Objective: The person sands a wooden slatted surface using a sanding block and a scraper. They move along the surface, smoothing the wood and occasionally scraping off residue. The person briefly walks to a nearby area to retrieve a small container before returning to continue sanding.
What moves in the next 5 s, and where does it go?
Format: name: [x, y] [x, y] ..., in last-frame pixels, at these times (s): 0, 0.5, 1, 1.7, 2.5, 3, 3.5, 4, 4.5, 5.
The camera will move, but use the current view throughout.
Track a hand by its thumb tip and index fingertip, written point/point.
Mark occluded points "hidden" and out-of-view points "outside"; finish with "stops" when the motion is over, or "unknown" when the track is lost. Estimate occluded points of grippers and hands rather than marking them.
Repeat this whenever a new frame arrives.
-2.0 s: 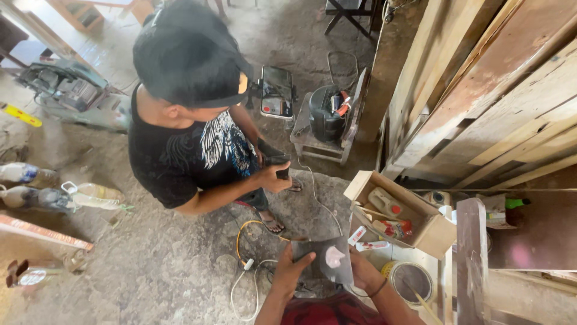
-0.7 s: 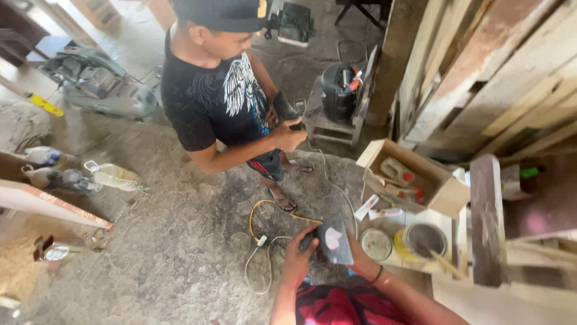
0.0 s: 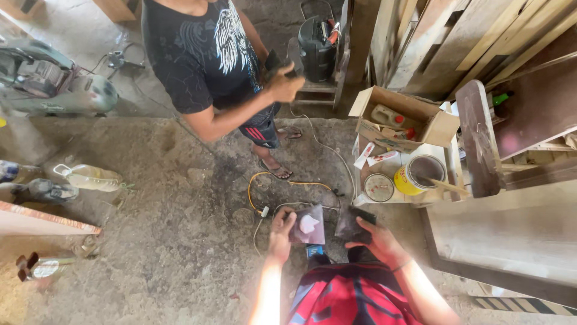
dark square scraper blade with a blob of pink putty: [307, 225] [337, 221] [353, 217] [347, 238] [346, 238] [354, 240] [355, 238] [357, 238] [353, 236] [340, 238]
dark flat scraper blade: [355, 225] [384, 203] [401, 216] [384, 212] [390, 201] [384, 196] [383, 197] [381, 198] [387, 209] [394, 237]
left hand: [292, 214]/[294, 211] [316, 210]/[330, 204] [329, 212]/[340, 201] [328, 244]/[338, 232] [326, 240]/[334, 231] [336, 240]/[336, 233] [336, 238]/[349, 234] [337, 236]/[350, 233] [332, 235]/[343, 229] [319, 227]/[331, 224]
right hand: [360, 220]/[352, 215] [385, 203]/[379, 194] [396, 213]/[392, 206] [384, 212]/[379, 207] [390, 202]/[385, 196] [384, 199]/[381, 192] [384, 201]/[381, 192] [382, 200]/[380, 193] [388, 204]/[384, 200] [392, 242]/[383, 226]

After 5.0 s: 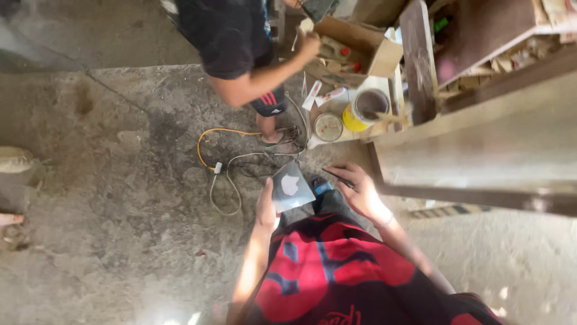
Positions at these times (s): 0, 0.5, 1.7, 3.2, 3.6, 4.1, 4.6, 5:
dark square scraper blade with a blob of pink putty: [290, 187] [292, 222] outside outside outside outside outside outside
dark flat scraper blade: [339, 178] [316, 243] outside outside outside outside outside outside
left hand: [267, 179]/[280, 174] [278, 208]/[291, 204] outside outside outside outside outside outside
right hand: [338, 182]/[327, 168] [300, 266]/[292, 244] outside outside outside outside outside outside

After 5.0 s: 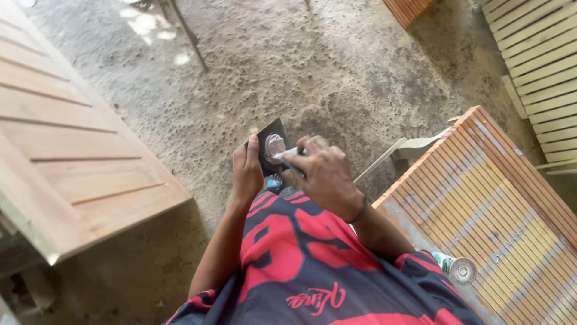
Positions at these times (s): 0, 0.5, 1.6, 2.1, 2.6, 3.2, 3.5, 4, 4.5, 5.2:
dark square scraper blade with a blob of pink putty: [272, 147] [332, 93] [447, 47] [455, 63] [452, 69] [461, 67] [463, 62] [452, 55] [443, 44] [439, 11]
dark flat scraper blade: [290, 159] [351, 99] [478, 35] [479, 65] [475, 76] [482, 64] [472, 58] [467, 47] [451, 41] [470, 1]
left hand: [253, 137]/[266, 152] [320, 74]/[329, 86] [455, 24]/[438, 45] [465, 39]/[447, 61] [463, 47]/[449, 67] [471, 47]/[451, 66] [472, 40]/[455, 62] [460, 35]/[442, 55] [449, 23]/[431, 44] outside/[443, 13]
right hand: [290, 173]/[283, 158] [347, 111]/[343, 95] [465, 39]/[480, 24] [467, 69]/[482, 56] [464, 77]/[476, 67] [470, 71]/[486, 57] [465, 67]/[481, 47] [460, 51]/[473, 36] [444, 43]/[452, 32] [464, 8]/outside

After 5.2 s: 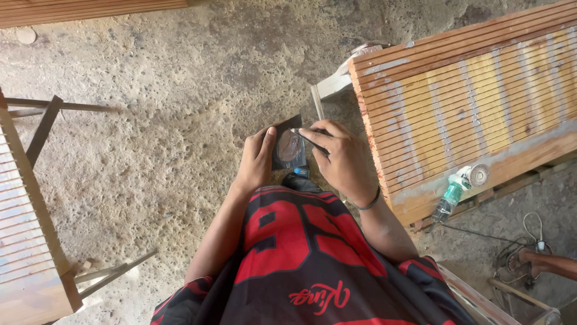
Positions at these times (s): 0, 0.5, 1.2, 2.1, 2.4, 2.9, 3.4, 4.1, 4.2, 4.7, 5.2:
dark square scraper blade with a blob of pink putty: [288, 144] [267, 123] outside outside outside outside outside outside outside outside outside
dark flat scraper blade: [313, 141] [282, 131] [278, 14] outside outside outside outside outside outside outside outside
left hand: [274, 129]/[285, 129] [253, 111]/[266, 115] outside/[246, 4] outside outside outside outside outside outside outside outside
right hand: [315, 148]/[301, 130] [281, 145]/[265, 118] [275, 30]/[259, 2] outside outside outside outside outside outside outside outside

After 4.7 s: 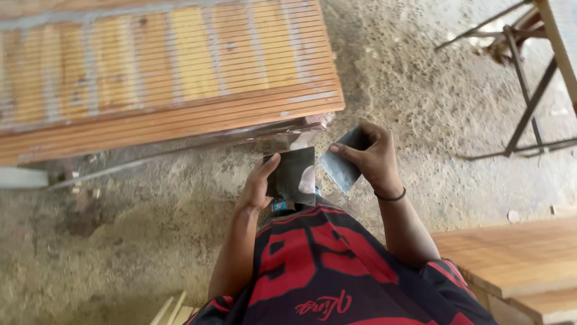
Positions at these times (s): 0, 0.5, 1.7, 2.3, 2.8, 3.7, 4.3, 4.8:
dark square scraper blade with a blob of pink putty: [291, 175] [268, 172] [290, 101] [286, 79] [283, 124] [320, 115] [311, 98] [311, 96]
dark flat scraper blade: [345, 159] [330, 144] [324, 46] [317, 52] [259, 45] [233, 86] stops
left hand: [276, 155]/[292, 152] [242, 156]/[257, 153] [274, 107]/[282, 108] [278, 92]/[279, 85] [287, 133]/[278, 144] [325, 120]/[321, 130] [315, 103]/[311, 114] [314, 107]/[312, 110]
right hand: [332, 147]/[346, 145] [317, 140]/[328, 136] [331, 61]/[314, 51] [333, 60]/[313, 62] [258, 39]/[252, 47] [243, 76]/[243, 88] stops

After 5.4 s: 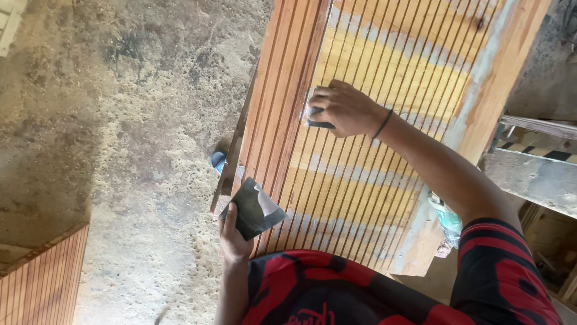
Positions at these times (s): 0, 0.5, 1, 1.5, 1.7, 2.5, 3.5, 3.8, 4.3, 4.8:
dark square scraper blade with a blob of pink putty: [254, 209] [263, 212] [260, 216] [249, 216] [262, 201] [293, 184] [237, 209] [216, 237] [212, 239] [227, 227]
dark flat scraper blade: [319, 108] [315, 115] [293, 110] [310, 98] [303, 127] [349, 216] [331, 177] [316, 131] [313, 117] [307, 113]
left hand: [236, 210]/[235, 199] [239, 209]/[252, 201] [258, 226]/[235, 213] [224, 215]/[238, 203] [235, 199]/[244, 189] [260, 186]/[267, 178] [212, 223]/[231, 226] [187, 249]/[205, 248] [202, 256]/[193, 246] [211, 245]/[208, 235]
right hand: [332, 127]/[315, 120] [329, 134]/[306, 127] [309, 124]/[309, 129] [318, 107]/[310, 98] [311, 140]/[305, 127] [349, 221]/[333, 217] [337, 189]/[319, 181] [319, 143]/[302, 147] [329, 126]/[302, 132] [315, 132]/[305, 134]

